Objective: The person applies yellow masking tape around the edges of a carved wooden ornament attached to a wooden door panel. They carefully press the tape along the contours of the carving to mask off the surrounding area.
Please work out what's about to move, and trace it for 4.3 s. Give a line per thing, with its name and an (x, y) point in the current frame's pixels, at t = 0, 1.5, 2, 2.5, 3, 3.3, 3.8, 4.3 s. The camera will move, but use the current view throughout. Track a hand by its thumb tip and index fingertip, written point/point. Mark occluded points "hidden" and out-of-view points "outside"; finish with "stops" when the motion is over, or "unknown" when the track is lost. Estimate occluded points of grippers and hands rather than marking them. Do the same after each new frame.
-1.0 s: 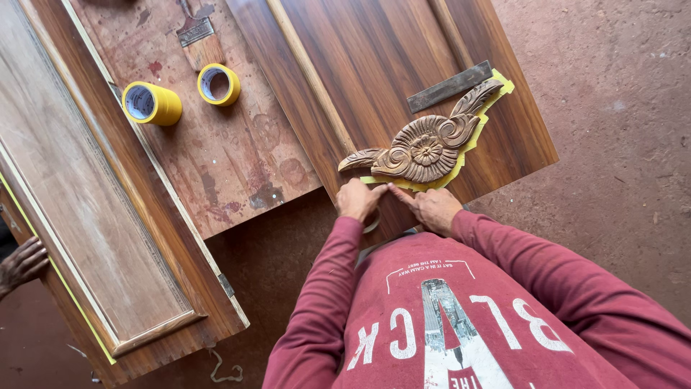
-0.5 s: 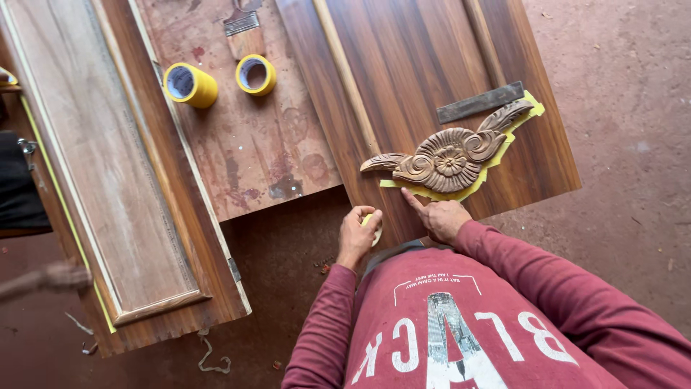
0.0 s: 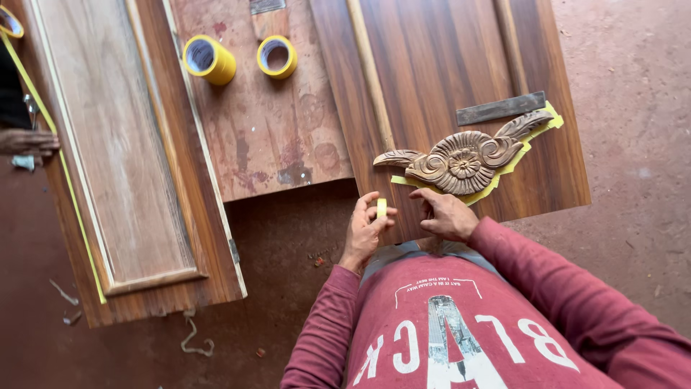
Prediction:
nearly used-up yellow tape roll: (381, 211) (418, 192) (423, 195) (428, 201) (428, 188) hidden hidden hidden
left hand: (385, 212)/(377, 194) (406, 202)/(405, 201) (371, 192)/(372, 194) (371, 193)/(375, 190) (409, 191)/(405, 184) (396, 187)/(395, 186) (380, 176)/(377, 175) (234, 80)/(228, 78)
right hand: (424, 223)/(414, 193) (428, 214)/(427, 207) (426, 208)/(427, 198) (432, 215)/(429, 204) (434, 189)/(430, 185) (465, 164)/(469, 157) outside (418, 194)/(413, 179)

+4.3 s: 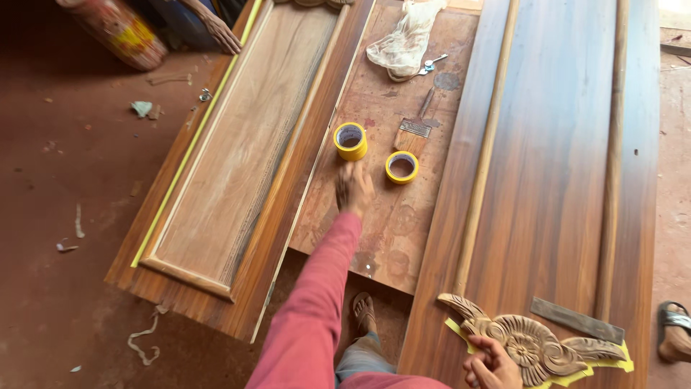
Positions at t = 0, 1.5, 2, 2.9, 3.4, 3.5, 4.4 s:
yellow masking tape roll: (402, 166) (442, 279) (434, 341) outside outside outside outside
yellow masking tape roll: (403, 173) (343, 202) (348, 214) stops
left hand: (367, 174)/(363, 170) (349, 227)/(349, 218) (415, 347)/(429, 326) outside outside outside outside
right hand: (471, 355)/(470, 335) (462, 271)/(446, 277) (471, 352)/(449, 347) outside outside outside outside

